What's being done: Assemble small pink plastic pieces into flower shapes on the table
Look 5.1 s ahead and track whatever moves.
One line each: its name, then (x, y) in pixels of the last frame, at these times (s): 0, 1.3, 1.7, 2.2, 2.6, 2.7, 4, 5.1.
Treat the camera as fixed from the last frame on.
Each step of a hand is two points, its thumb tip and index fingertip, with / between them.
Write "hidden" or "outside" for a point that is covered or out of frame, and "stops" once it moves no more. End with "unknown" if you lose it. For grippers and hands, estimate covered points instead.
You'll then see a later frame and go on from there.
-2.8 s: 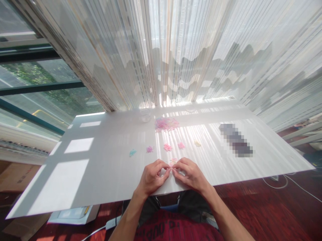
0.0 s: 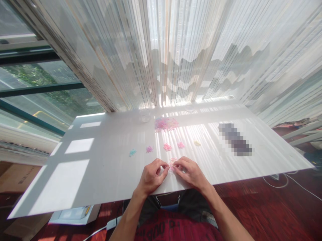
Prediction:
small yellow plastic piece: (172, 165) (183, 154) (197, 146) (198, 142) (197, 144) (197, 144) hidden hidden
left hand: (168, 168)/(168, 168) (164, 168)/(164, 169) (163, 169)/(165, 170) (162, 167)/(163, 170) (160, 166)/(161, 167) (161, 166)/(162, 167) (170, 172)/(171, 171) (168, 169)/(169, 169)
right hand: (174, 168)/(173, 168) (184, 155)/(183, 156) (198, 146)/(199, 148) (199, 142)/(199, 143) (203, 143)/(202, 143) (203, 145)/(202, 146) (176, 171)/(174, 171) (173, 170)/(172, 170)

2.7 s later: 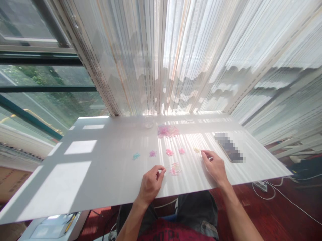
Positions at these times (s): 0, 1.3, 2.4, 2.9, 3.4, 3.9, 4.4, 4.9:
left hand: (164, 170)/(164, 171) (172, 176)/(173, 175) (171, 174)/(171, 174) (171, 174)/(171, 173) stops
right hand: (202, 152)/(200, 153) (178, 175)/(176, 175) (175, 174)/(174, 174) stops

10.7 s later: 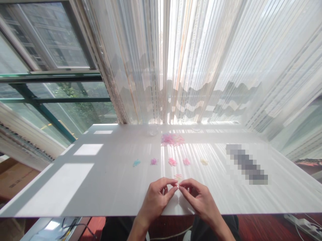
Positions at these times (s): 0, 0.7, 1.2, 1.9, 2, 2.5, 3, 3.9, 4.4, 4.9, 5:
small yellow plastic piece: (178, 185) (179, 186) (179, 185) (178, 185) (178, 185) (179, 185) (178, 185) (204, 160) stops
left hand: (177, 188)/(178, 183) (178, 189)/(179, 188) (178, 189)/(178, 186) (175, 188)/(177, 187) (176, 188)/(178, 186) (177, 187)/(177, 187) (177, 187)/(178, 187) (175, 184)/(175, 186) (174, 183)/(174, 185) (163, 179)/(165, 175) (163, 181)/(165, 178)
right hand: (180, 187)/(178, 188) (179, 187)/(178, 188) (181, 185)/(179, 186) (179, 187)/(177, 187) (180, 187)/(177, 186) (181, 187)/(179, 187) (180, 186)/(178, 188) (206, 159)/(205, 160) (206, 159)/(205, 161) (209, 158)/(206, 159) (210, 158)/(207, 158)

